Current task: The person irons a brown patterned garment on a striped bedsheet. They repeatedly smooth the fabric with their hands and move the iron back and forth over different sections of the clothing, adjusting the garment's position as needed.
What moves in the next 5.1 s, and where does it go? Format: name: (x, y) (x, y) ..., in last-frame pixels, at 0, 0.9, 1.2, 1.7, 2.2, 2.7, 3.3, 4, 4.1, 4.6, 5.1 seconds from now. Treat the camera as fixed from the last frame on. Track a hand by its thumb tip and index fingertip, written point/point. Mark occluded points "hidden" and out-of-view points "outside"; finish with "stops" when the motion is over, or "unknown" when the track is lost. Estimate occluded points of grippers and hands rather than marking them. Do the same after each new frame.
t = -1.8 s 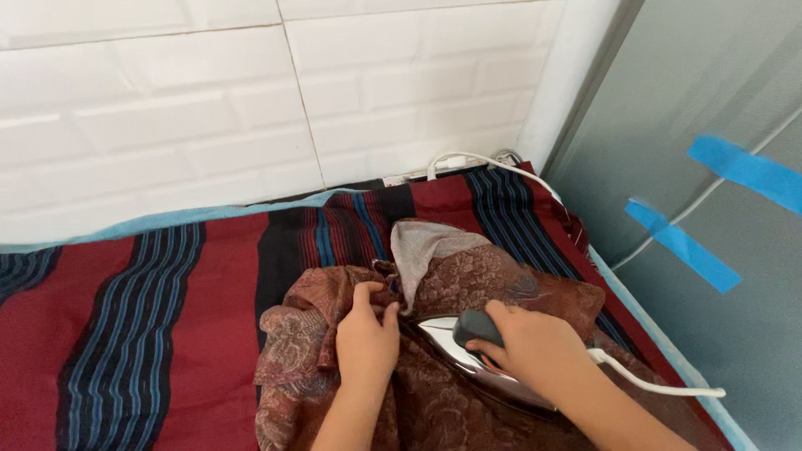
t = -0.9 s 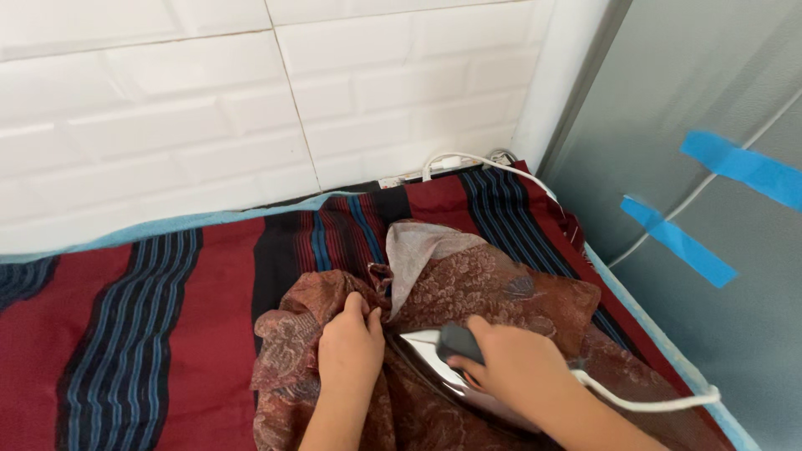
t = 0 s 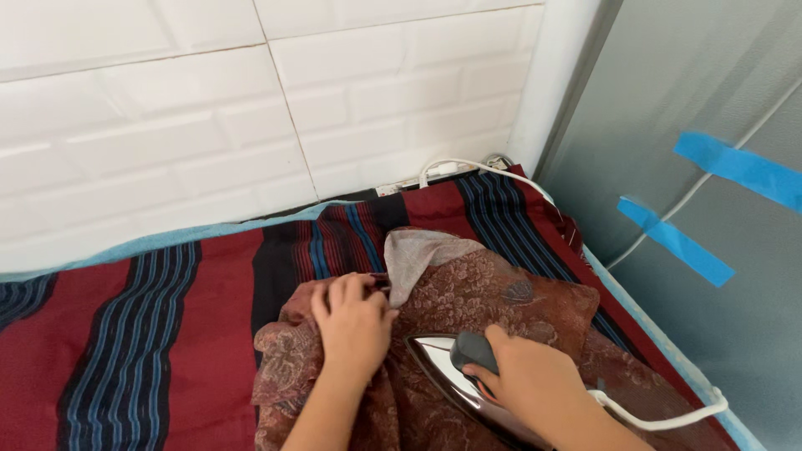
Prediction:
electric clothes iron: (489, 382) (480, 370) (472, 392) (465, 372) (467, 371) (557, 347) (538, 233) (545, 229) stops
brown patterned garment: (424, 352) (425, 357) (424, 353) (425, 351) (424, 352) (426, 348) (440, 315) (435, 319) (432, 323) (433, 326) (439, 326)
left hand: (394, 313)/(383, 300) (377, 301)/(369, 306) (373, 302)/(367, 306) (374, 301)/(368, 303) (372, 303)/(367, 306) (372, 300)/(366, 304) (395, 254)/(365, 262) (489, 350)/(500, 335) (460, 337)/(465, 317) (448, 363)/(456, 320) (458, 320)/(447, 315)
right hand: (466, 371)/(495, 354) (464, 356)/(494, 337) (448, 391)/(470, 364) (444, 365)/(467, 341) (443, 366)/(467, 343) (534, 334)/(542, 307) (521, 216)/(528, 201) (512, 251)/(516, 248) (493, 295)/(508, 278) (497, 303)/(506, 277) (507, 280)/(520, 268)

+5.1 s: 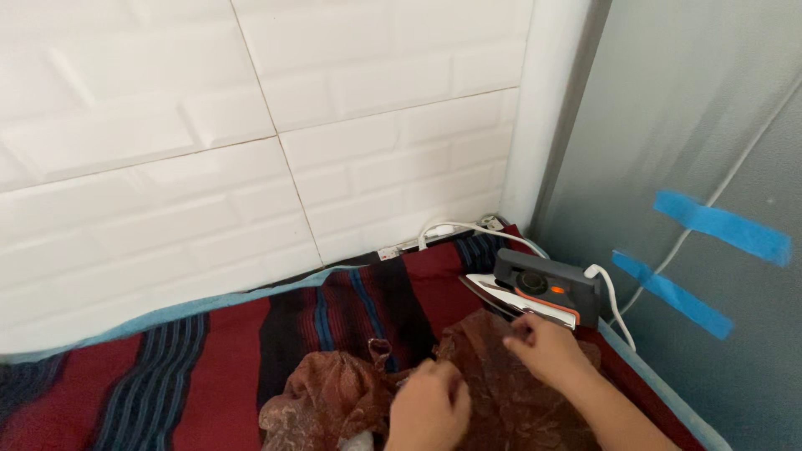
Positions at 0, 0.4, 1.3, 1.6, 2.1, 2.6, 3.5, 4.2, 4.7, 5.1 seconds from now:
left hand: (463, 391)/(452, 385) (463, 344)/(440, 347) (508, 421)/(477, 376) (476, 415)/(477, 401) (519, 367)/(507, 377) (489, 325)/(484, 333) (491, 429)/(472, 370) (449, 374)/(437, 378) (419, 350)/(410, 335) (425, 379)/(420, 328)
right hand: (508, 343)/(519, 329) (483, 330)/(488, 309) (505, 355)/(525, 348) (543, 344)/(552, 347) (552, 338)/(550, 329) (560, 336)/(561, 325) (515, 329)/(495, 330) (519, 327)/(512, 316) (483, 298)/(478, 298) (478, 322)/(470, 320)

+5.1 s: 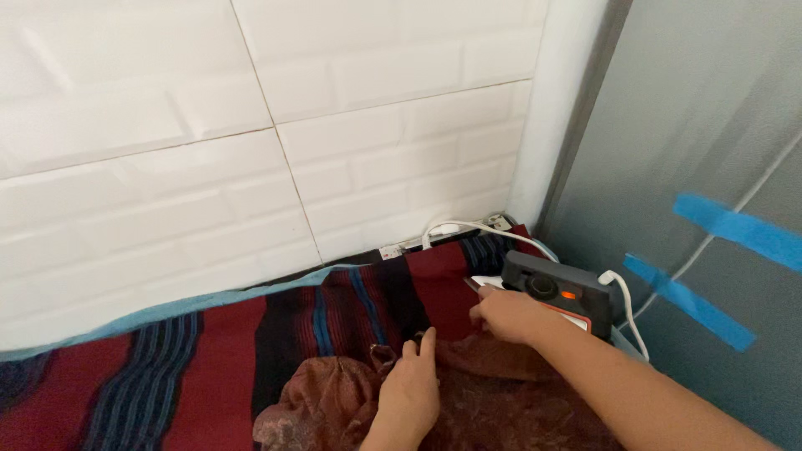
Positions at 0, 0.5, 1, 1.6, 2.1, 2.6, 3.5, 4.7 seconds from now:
brown patterned garment: (451, 401) (451, 403) (458, 427) (458, 438) (454, 437) (455, 436) (444, 447) outside
left hand: (431, 386)/(427, 332) (489, 443)/(476, 431) (482, 441)/(477, 428) outside outside outside (368, 429)/(376, 407) outside/(422, 406)
right hand: (487, 326)/(479, 324) (527, 331)/(527, 325) (523, 395)/(516, 384) (559, 415)/(552, 410) (575, 401)/(559, 401) (580, 401)/(571, 393) (446, 387)/(441, 379) (560, 384)/(562, 368)

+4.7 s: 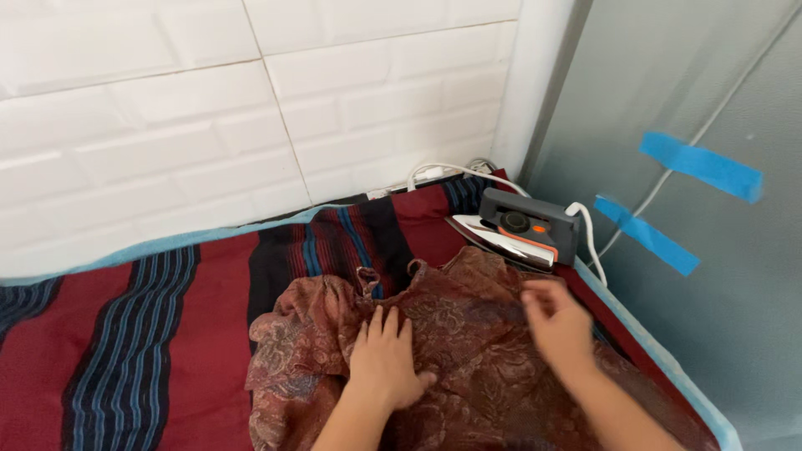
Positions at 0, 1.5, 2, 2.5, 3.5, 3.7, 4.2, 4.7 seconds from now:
electric clothes iron: (520, 231) (520, 231) (520, 231) (520, 231) (520, 231) (520, 231) (553, 228) (494, 326)
brown patterned garment: (439, 357) (442, 323) (440, 317) (443, 322) (440, 324) (438, 326) (431, 350) (431, 367)
left hand: (430, 377)/(401, 318) (457, 273)/(446, 261) (443, 247)/(439, 238) (473, 303)/(423, 255) (482, 328)/(437, 271) (434, 320)/(420, 298) (389, 377)/(379, 368) (408, 387)/(379, 364)
right hand: (525, 301)/(528, 288) (536, 277)/(541, 266) (494, 261)/(487, 251) (463, 256)/(464, 253) (458, 298)/(444, 263) (493, 219)/(488, 182) (553, 204)/(546, 168) (486, 301)/(484, 258)

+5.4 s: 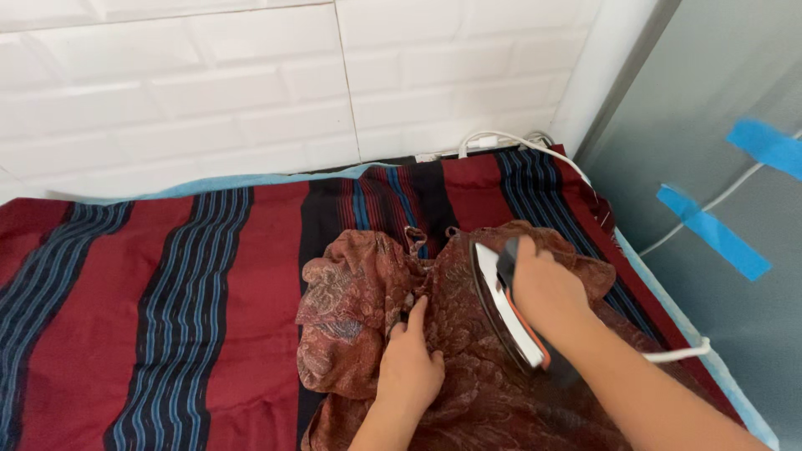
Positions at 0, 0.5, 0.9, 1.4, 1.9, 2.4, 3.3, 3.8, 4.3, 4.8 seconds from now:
electric clothes iron: (518, 307) (522, 341) (508, 305) (502, 324) (510, 344) (496, 336) (497, 338) (489, 336) (520, 355) (510, 316)
left hand: (436, 361)/(419, 300) (427, 311)/(412, 274) (408, 292)/(404, 284) (397, 292)/(402, 280) (419, 294)/(410, 282) (407, 282)/(401, 284) (399, 283)/(398, 283) (398, 282)/(396, 285) (404, 320)/(414, 298) (425, 360)/(428, 350)
right hand: (524, 276)/(530, 243) (525, 311)/(530, 272) (507, 270)/(511, 237) (501, 294)/(509, 258) (515, 314)/(516, 274) (501, 309)/(506, 269) (504, 318)/(505, 269) (492, 314)/(493, 269) (518, 341)/(506, 289) (510, 304)/(479, 274)

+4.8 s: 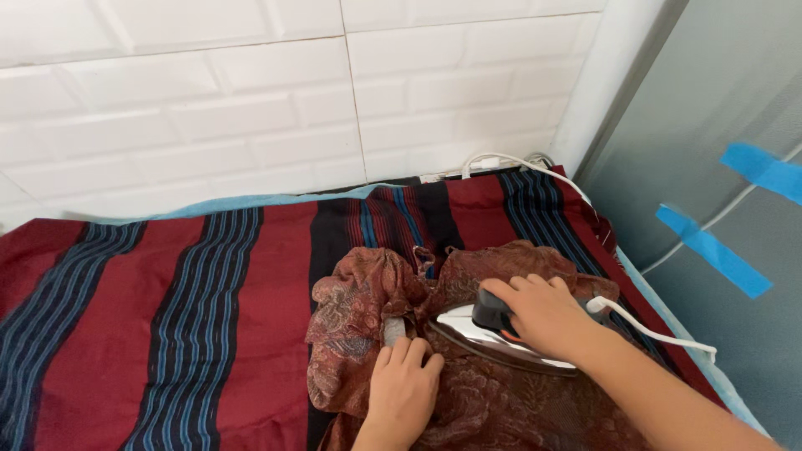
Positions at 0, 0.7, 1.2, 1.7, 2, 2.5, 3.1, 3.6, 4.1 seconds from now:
electric clothes iron: (516, 330) (517, 338) (507, 341) (497, 347) (505, 350) (505, 335) (513, 348) (476, 324) (527, 358)
brown patterned garment: (466, 357) (470, 380) (462, 380) (455, 371) (458, 371) (457, 366) stops
left hand: (434, 372)/(437, 363) (414, 333)/(416, 320) (419, 322)/(411, 302) (395, 322)/(406, 308) (418, 323)/(394, 323) (404, 314)/(397, 315) (388, 310)/(387, 318) (385, 314)/(383, 312) (374, 333)/(373, 327)
right hand: (517, 317)/(486, 289) (515, 331)/(483, 314) (509, 347)/(476, 321) (460, 368)/(458, 337) (466, 372)/(463, 343) (463, 326)/(475, 298) (477, 347)/(488, 318) (435, 310)/(455, 285) (484, 347)/(497, 321)

